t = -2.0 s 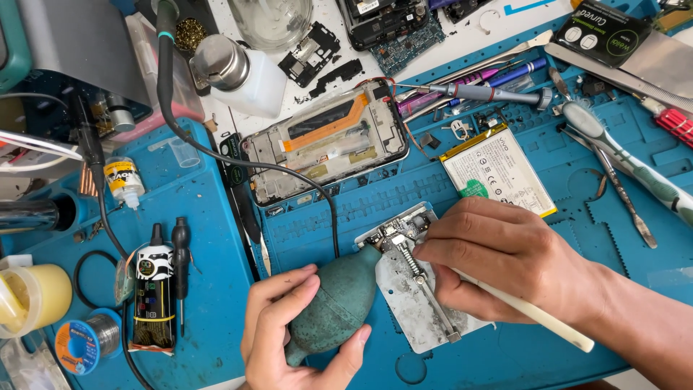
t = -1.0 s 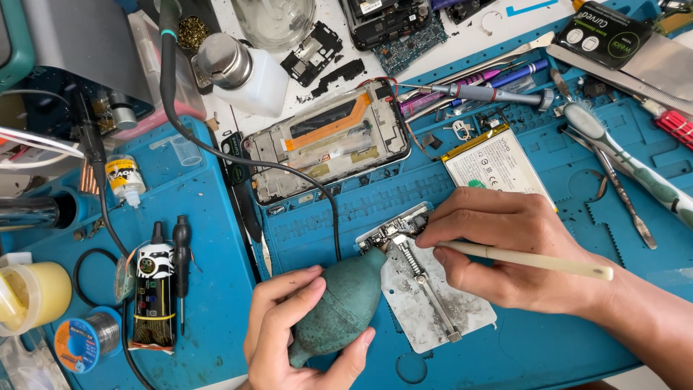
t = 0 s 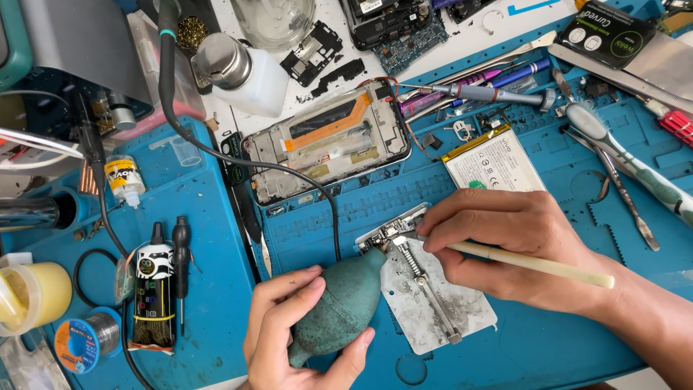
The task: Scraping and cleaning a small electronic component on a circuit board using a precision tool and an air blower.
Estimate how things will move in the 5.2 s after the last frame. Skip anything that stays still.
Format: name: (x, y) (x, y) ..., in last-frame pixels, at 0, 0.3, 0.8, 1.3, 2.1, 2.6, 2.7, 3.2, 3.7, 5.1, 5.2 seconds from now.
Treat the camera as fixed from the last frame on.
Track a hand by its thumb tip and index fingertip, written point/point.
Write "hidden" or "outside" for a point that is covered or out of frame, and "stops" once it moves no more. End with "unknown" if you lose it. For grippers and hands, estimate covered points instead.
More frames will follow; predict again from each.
green rubber air blower bulb: (338, 304) (338, 304) (342, 303) (341, 305) (340, 305) (340, 305) (339, 305) (341, 304) (341, 304) (349, 317) (349, 317)
left hand: (369, 329)/(327, 278) (370, 329)/(328, 280) (370, 326)/(328, 279) (370, 329)/(327, 279) (368, 328)/(328, 277) (367, 326)/(326, 277) (369, 328)/(325, 277) (368, 327)/(325, 277) (369, 324)/(326, 276) (379, 339)/(342, 292) (378, 332)/(344, 291)

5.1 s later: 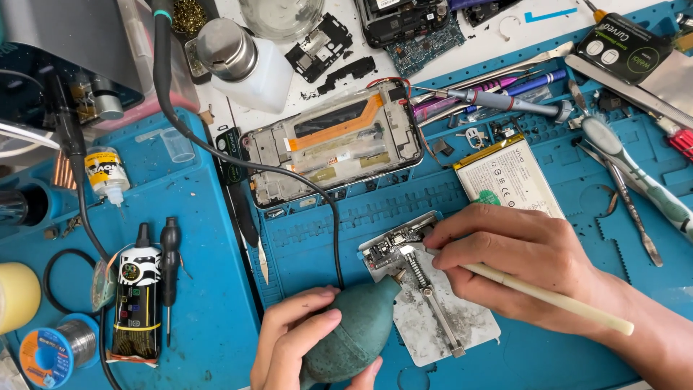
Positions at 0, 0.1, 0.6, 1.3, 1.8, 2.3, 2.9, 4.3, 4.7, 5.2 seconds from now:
green rubber air blower bulb: (351, 330) (351, 330) (354, 329) (360, 332) (359, 344) (382, 317) (389, 326) (368, 336) (363, 330) (351, 327)
cream-handled precision knife: (528, 289) (527, 290) (520, 293) (522, 302) (557, 267) (553, 271) (561, 272) (571, 268) stops
left hand: (381, 353)/(345, 304) (381, 346)/(347, 304) (382, 346)/(349, 304) (383, 353)/(357, 310) (375, 360)/(350, 325) (389, 326)/(381, 307) (387, 339)/(387, 296) (388, 348)/(381, 296) (381, 336)/(364, 303) (369, 342)/(350, 293)
right hand: (448, 268)/(435, 270) (447, 269)/(436, 268) (443, 277)/(432, 268) (444, 276)/(437, 272) (466, 239)/(475, 232) (465, 248)/(473, 239) (469, 243)/(476, 238) (477, 231)/(490, 228) stops

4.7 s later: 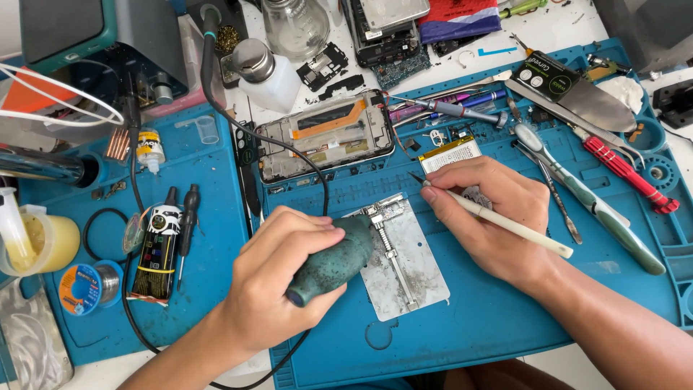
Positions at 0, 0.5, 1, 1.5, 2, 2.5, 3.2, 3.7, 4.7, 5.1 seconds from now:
green rubber air blower bulb: (335, 258) (326, 256) (342, 257) (350, 258) (360, 264) (354, 261) (321, 253) (300, 240) (327, 253) (335, 259)
cream-handled precision knife: (491, 216) (491, 217) (491, 218) (491, 218) (492, 218) (491, 217) (490, 211) (476, 219) (459, 226) (458, 227)
left hand: (349, 268)/(336, 234) (340, 274)/(326, 227) (359, 266)/(343, 248) (364, 264)/(347, 251) (368, 275)/(352, 255) (363, 276)/(345, 250) (334, 268)/(309, 233) (322, 268)/(297, 203) (338, 270)/(321, 224) (353, 287)/(325, 230)
right hand: (425, 189)/(435, 187) (426, 190)/(435, 186) (426, 192)/(435, 188) (426, 191)/(433, 188) (427, 190)/(436, 189) (426, 188)/(434, 187) (429, 185)/(437, 184) (417, 232)/(416, 217) (406, 227)/(408, 225) (405, 225)/(406, 223)

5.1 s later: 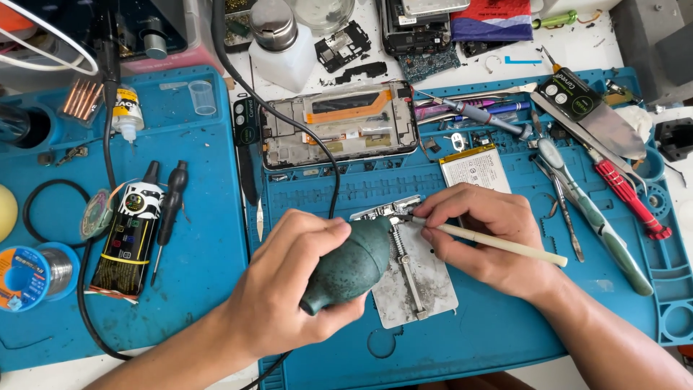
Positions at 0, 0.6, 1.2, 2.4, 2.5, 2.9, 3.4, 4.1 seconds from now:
green rubber air blower bulb: (351, 264) (320, 256) (320, 254) (331, 273) (337, 274) (340, 269) (334, 267) (341, 271)
cream-handled precision knife: (482, 239) (508, 243) (461, 244) stops
translucent squeeze bottle with cream nozzle: hidden outside outside (499, 243) (497, 240) (493, 235) (494, 236) (648, 236)
left hand: (365, 295)/(345, 233) (351, 273)/(313, 210) (352, 268)/(309, 209) (358, 306)/(323, 235) (362, 307)/(329, 239) (365, 303)/(334, 233) (360, 300)/(327, 232) (365, 306)/(334, 235)
right hand: (426, 232)/(429, 231) (508, 279)/(500, 237) outside (503, 273)/(515, 222) (503, 269)/(513, 220) (501, 262)/(510, 217) (501, 264)/(511, 216) (635, 267)/(668, 214)

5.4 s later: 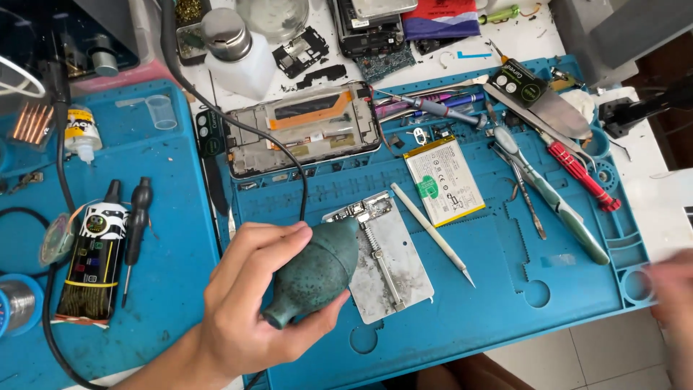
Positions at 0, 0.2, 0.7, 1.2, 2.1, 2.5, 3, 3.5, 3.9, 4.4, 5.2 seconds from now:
green rubber air blower bulb: (316, 270) (318, 274) (312, 274) (309, 266) (316, 266) (309, 266) (310, 264) (311, 262) (308, 258) (311, 255) (314, 260)
cream-handled precision knife: (433, 234) (433, 234) (492, 212) (451, 207) (446, 223) (426, 164) (429, 187) (433, 195) (440, 189) (449, 191) (451, 197)
left hand: (341, 302)/(307, 234) (342, 305)/(308, 239) (340, 305)/(305, 237) (338, 293)/(300, 226) (344, 290)/(309, 225) (336, 294)/(307, 227) (334, 291)/(301, 228) (337, 289)/(304, 225) (332, 280)/(301, 222) (335, 278)/(306, 217) (339, 286)/(306, 221)
right hand: (587, 278)/(604, 264) (465, 279)/(475, 256) (456, 244)/(458, 237) (398, 222)/(405, 219) (386, 219)/(393, 226) (390, 214)/(391, 207) (391, 216)/(395, 213) stops

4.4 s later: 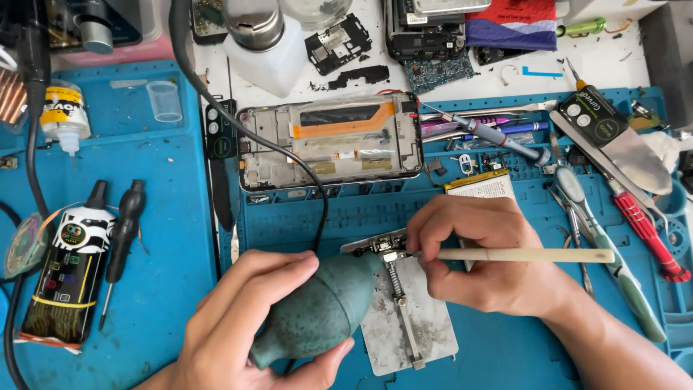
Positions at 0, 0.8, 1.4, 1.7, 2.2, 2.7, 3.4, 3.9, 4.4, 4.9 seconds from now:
green rubber air blower bulb: (322, 305) (324, 313) (322, 316) stops
cream-handled precision knife: (506, 255) (505, 261) (503, 269) (495, 237) (496, 242) (499, 265) (503, 255) (503, 260) (500, 272) (498, 276)
left hand: (347, 337)/(320, 257) (351, 346)/(320, 263) (348, 352)/(318, 268) (348, 351)/(317, 270) (346, 349)/(315, 273) (346, 347)/(315, 276) (345, 348)/(313, 277) (345, 349)/(314, 276) (342, 358)/(316, 277) (339, 358)/(317, 278)
right hand: (427, 262)/(431, 263) (423, 264)/(429, 267) (417, 261)/(426, 266) (421, 258)/(427, 257) (421, 259)/(429, 258) (417, 264)/(424, 268) (422, 260)/(431, 264) (420, 262)/(429, 264) (414, 264)/(425, 274) (410, 257)/(426, 271)

